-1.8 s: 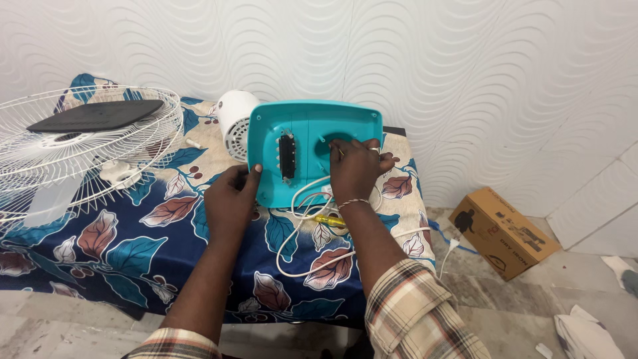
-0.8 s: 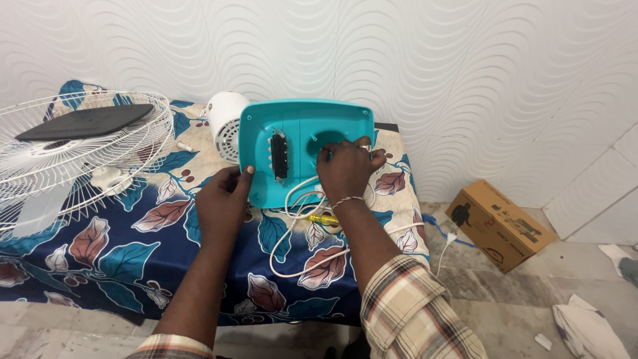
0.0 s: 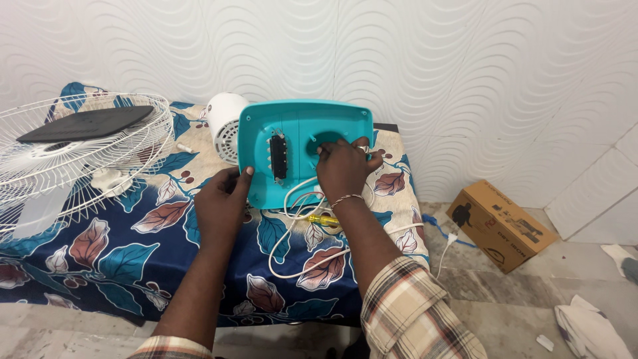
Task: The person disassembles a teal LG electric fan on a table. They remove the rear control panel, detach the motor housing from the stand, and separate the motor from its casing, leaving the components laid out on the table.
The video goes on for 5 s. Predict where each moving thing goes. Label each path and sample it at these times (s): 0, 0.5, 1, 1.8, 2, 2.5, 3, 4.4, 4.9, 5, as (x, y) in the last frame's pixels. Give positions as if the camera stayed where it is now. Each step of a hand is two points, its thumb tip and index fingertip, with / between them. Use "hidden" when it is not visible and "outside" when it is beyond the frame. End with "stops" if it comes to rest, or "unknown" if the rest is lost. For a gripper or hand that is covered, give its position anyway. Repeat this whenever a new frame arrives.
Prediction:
teal fan stand: (304, 152) (305, 151) (305, 151) (300, 153) (300, 153) (299, 153) (300, 153) (322, 151) (364, 143) (368, 144)
black switch panel: (278, 157) (278, 157) (278, 157) (278, 157) (278, 157) (278, 157) (278, 157) (297, 158) (358, 156) (363, 158)
left hand: (251, 170)/(246, 174) (252, 170)/(247, 174) (252, 171)/(247, 175) (246, 170)/(238, 175) (246, 171)/(240, 175) (246, 170)/(239, 175) (246, 170)/(239, 174) (273, 182)/(266, 170) (311, 193)/(329, 171) (316, 195)/(334, 175)
right hand: (324, 151)/(322, 154) (326, 150)/(325, 152) (322, 146)/(327, 153) (327, 157)/(324, 159) (326, 158)/(324, 161) (321, 148)/(325, 153) (333, 156)/(328, 153) (339, 141)/(345, 152) (374, 122)/(380, 144) (374, 123)/(382, 124)

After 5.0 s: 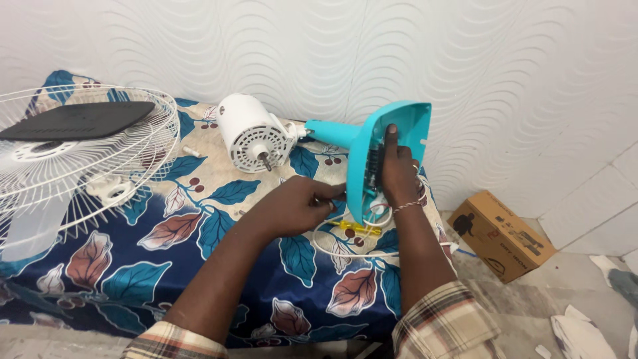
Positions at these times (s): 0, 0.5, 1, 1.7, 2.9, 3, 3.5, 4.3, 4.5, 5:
teal fan stand: (377, 151) (385, 148) (389, 143) (403, 149) (432, 161) (433, 161) (425, 157) (423, 161) (419, 158) (407, 153)
white motor housing: (246, 120) (246, 120) (248, 105) (218, 107) (234, 117) stops
white vented motor cover: (258, 149) (258, 149) (249, 134) (206, 140) (229, 149) stops
white plastic neck joint: (295, 131) (300, 123) (304, 117) (275, 109) hidden hidden (307, 142) stops
black switch panel: (374, 168) (388, 169) hidden hidden hidden hidden hidden hidden hidden hidden
left hand: (330, 208)/(349, 186) (319, 121)/(320, 115) (295, 132)/(295, 131) (249, 114)/(248, 104) (307, 117)/(310, 113) (310, 118)/(313, 116) (308, 103)/(318, 99) (281, 93)/(282, 96) (258, 86)/(259, 89) (285, 107)/(282, 104)
right hand: (387, 131)/(391, 131) (397, 158)/(409, 128) (399, 144)/(413, 131) (419, 138)/(417, 139) (447, 129)/(434, 134) (446, 128)/(433, 134) (439, 129)/(426, 136) (435, 124)/(422, 134) stops

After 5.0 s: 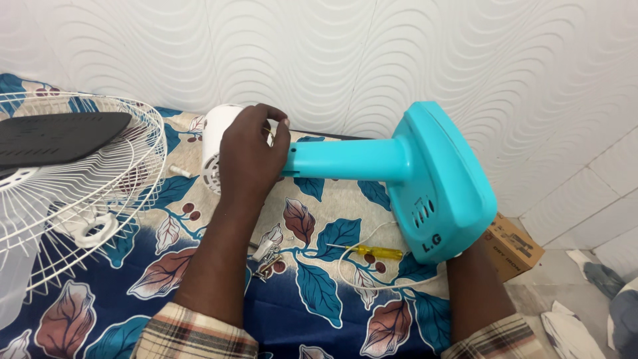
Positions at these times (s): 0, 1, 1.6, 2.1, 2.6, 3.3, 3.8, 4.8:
teal fan stand: (419, 175) (398, 195) stops
white motor housing: (219, 132) (219, 132) (219, 132) (219, 132) (219, 132) (224, 133) (231, 131) (233, 130)
white vented motor cover: (212, 175) (212, 175) (212, 175) (212, 175) (212, 175) (227, 178) (235, 177) (235, 182)
left hand: (285, 125)/(281, 120) (253, 212)/(253, 201) (251, 210)/(252, 201) (243, 209)/(250, 195) (228, 192)/(210, 167) (247, 193)/(210, 145) (230, 150)/(231, 125) (234, 134)/(243, 116)
right hand: (445, 135)/(422, 143) (466, 135)/(413, 145) (516, 151)/(486, 166) (450, 191)/(426, 223) (281, 166)/(287, 154) (267, 169)/(271, 139) (253, 170)/(245, 138) (253, 172)/(239, 153)

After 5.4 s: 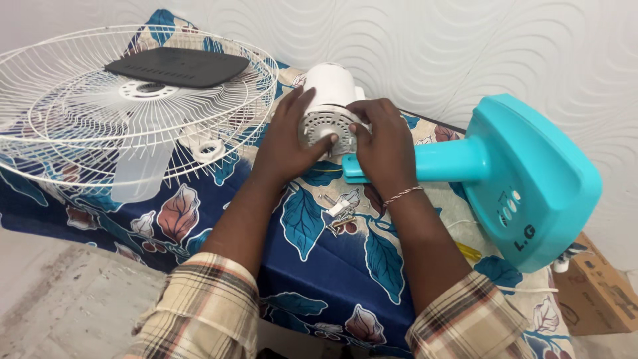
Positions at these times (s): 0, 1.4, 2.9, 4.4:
white motor housing: (330, 88) (335, 102) stops
white vented motor cover: (329, 131) (329, 130) (324, 133) (331, 175)
left hand: (336, 140)/(311, 90) (330, 146)/(310, 116) (322, 144)/(312, 106) (324, 168)/(323, 150)
right hand: (353, 127)/(352, 110) (363, 124)/(358, 109) (380, 138)/(388, 123) (377, 139)/(384, 125)

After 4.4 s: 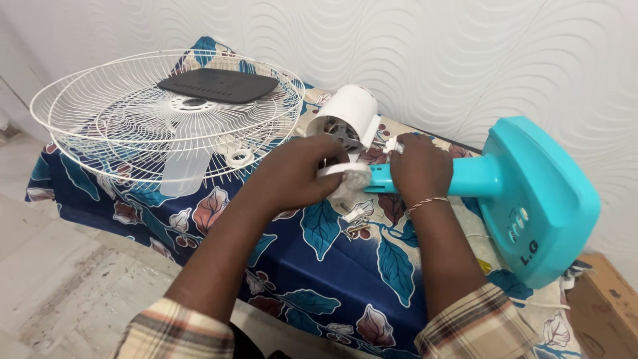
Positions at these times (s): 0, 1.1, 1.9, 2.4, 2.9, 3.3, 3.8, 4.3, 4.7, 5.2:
teal fan stand: (510, 189) (516, 198) (530, 197) (544, 192) (517, 181) stops
white plastic neck joint: (393, 146) (400, 151) (400, 151) (400, 151) (400, 151) (400, 152) (404, 155) (417, 155) (370, 140) (314, 152)
left hand: (341, 175)/(341, 158) (353, 190)/(359, 176) (343, 172)/(342, 164) (342, 171)/(342, 150) (342, 176)/(343, 152) (339, 176)/(341, 152) (336, 166)/(342, 151) (335, 167)/(341, 152) (344, 164)/(336, 137) (313, 159)/(307, 140)
right hand: (393, 152)/(400, 140) (396, 169)/(398, 155) (395, 181)/(406, 148) (419, 140)/(435, 122) (417, 141)/(418, 137) (409, 155)/(411, 137) (392, 167)/(408, 148) (418, 165)/(428, 152) (367, 152)/(381, 138) (365, 156)/(360, 142)

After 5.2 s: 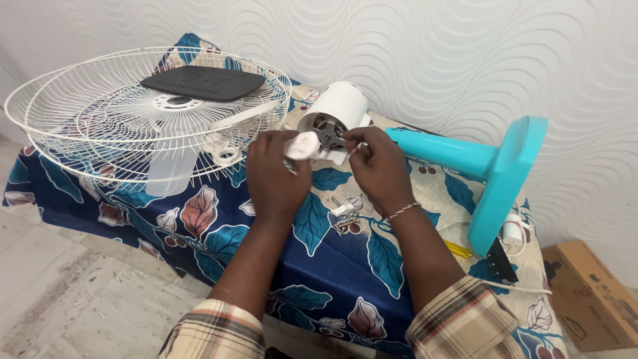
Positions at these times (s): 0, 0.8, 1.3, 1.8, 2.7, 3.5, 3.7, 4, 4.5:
white motor housing: (337, 112) (337, 112) (339, 112) (339, 112) (349, 114) (359, 114) (359, 114) (357, 118) (357, 93)
metal fan motor: (328, 132) (328, 132) (332, 134) (335, 142) (330, 147) (340, 147) (347, 156) (355, 162) (368, 160)
white plastic neck joint: (302, 147) (272, 173) stops
left hand: (301, 155)/(295, 137) (334, 164)/(322, 146) (349, 181)/(348, 174) (348, 182)/(341, 180) (334, 169)/(327, 163) (286, 143)/(301, 138) (309, 147)/(308, 131) (331, 148)/(324, 126) (330, 121)/(329, 115)
right hand: (352, 151)/(347, 138) (362, 151)/(376, 127) (353, 149)/(374, 129) (362, 143)/(372, 133) (344, 174)/(366, 143) (348, 160)/(371, 151) (368, 139)/(382, 147) (379, 136)/(388, 156) (404, 126)/(404, 145)

